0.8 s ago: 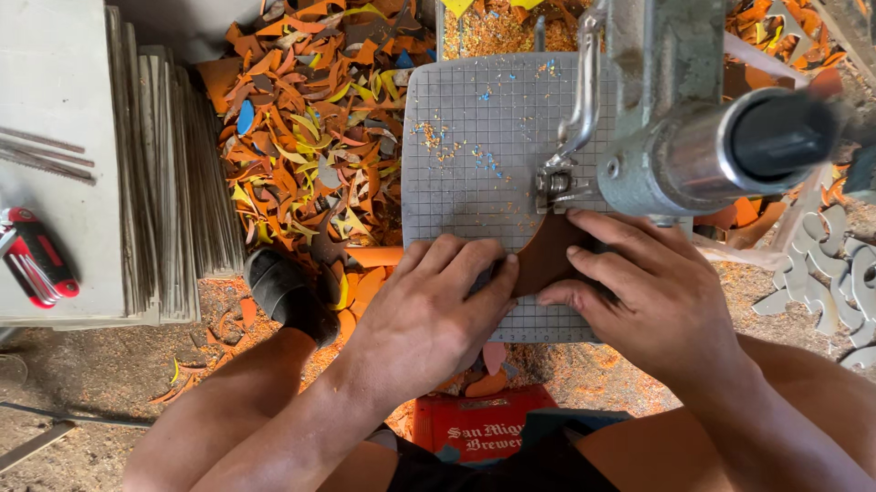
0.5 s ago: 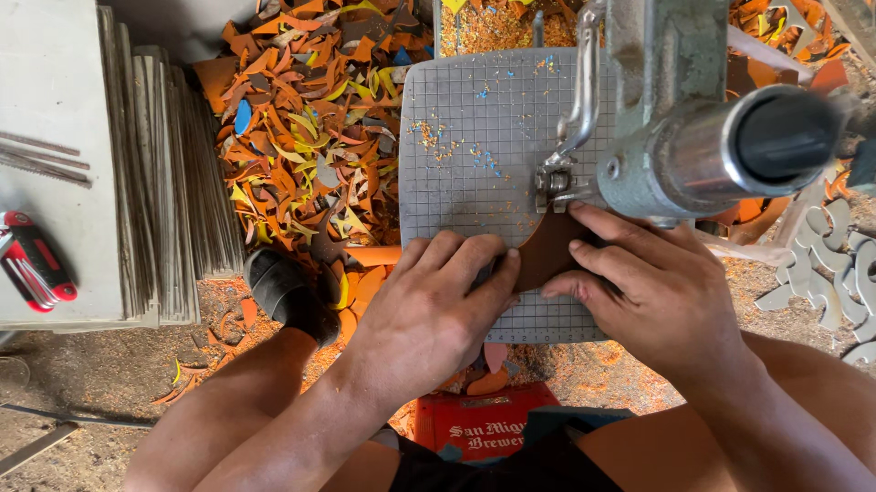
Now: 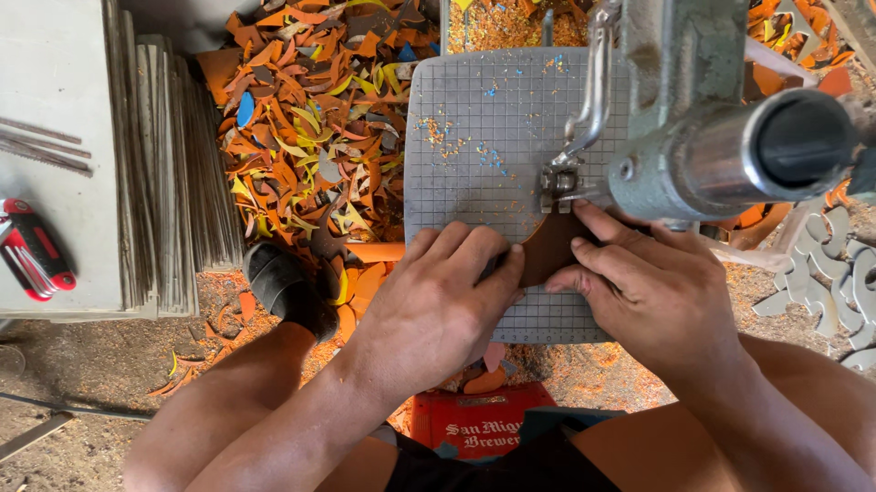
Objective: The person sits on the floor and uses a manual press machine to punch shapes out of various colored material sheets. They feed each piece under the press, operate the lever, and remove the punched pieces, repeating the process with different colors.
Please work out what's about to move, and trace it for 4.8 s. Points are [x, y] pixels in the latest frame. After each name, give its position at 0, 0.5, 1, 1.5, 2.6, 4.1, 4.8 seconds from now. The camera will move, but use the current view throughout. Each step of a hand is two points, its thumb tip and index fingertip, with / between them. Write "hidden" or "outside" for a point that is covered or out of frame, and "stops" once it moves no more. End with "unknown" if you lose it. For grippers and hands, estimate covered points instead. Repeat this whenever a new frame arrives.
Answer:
brown curved sheet piece: [553, 247] [555, 242] [562, 234] [568, 223] [567, 211] [557, 163] [547, 138]
left hand: [501, 319]/[515, 253] [494, 340]/[525, 251] [533, 293]/[532, 238] [549, 283]/[541, 235] [523, 307]/[533, 171] [543, 284]/[525, 163] [533, 271]/[508, 158]
right hand: [574, 277]/[583, 250] [579, 268]/[585, 244] [579, 253]/[587, 226] [594, 235]/[594, 189] [544, 266]/[572, 239] [565, 240]/[595, 166] [585, 213]/[608, 181]

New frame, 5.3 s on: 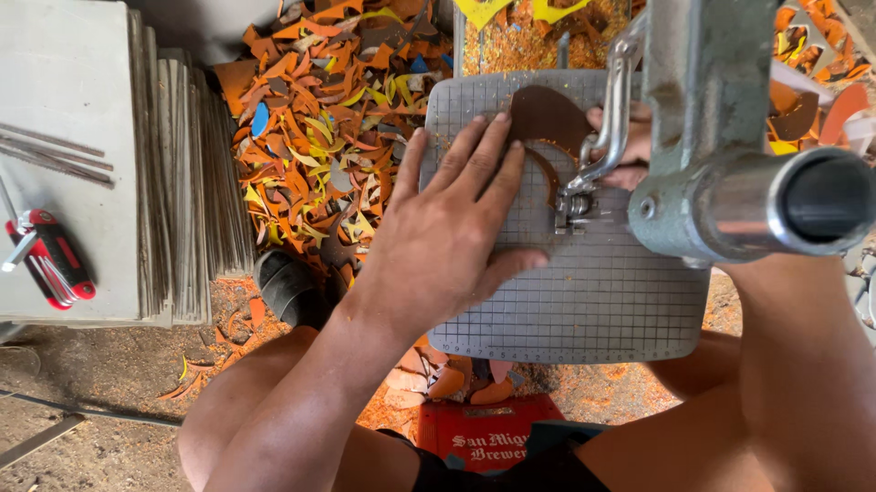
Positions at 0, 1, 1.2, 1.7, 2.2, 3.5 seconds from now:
orange curved sheet piece: hidden hidden hidden hidden [527, 432] [561, 268]
left hand: [534, 253]/[518, 148] [441, 238]/[412, 181] [450, 257]/[423, 189] [457, 262]/[423, 194] [453, 252]/[431, 197] [532, 324]/[525, 268]
right hand: [629, 230]/[602, 151] [716, 222]/[734, 160] [533, 294]/[524, 265] [458, 333]/[455, 319] [559, 425]/[537, 393] [598, 297]/[591, 258]

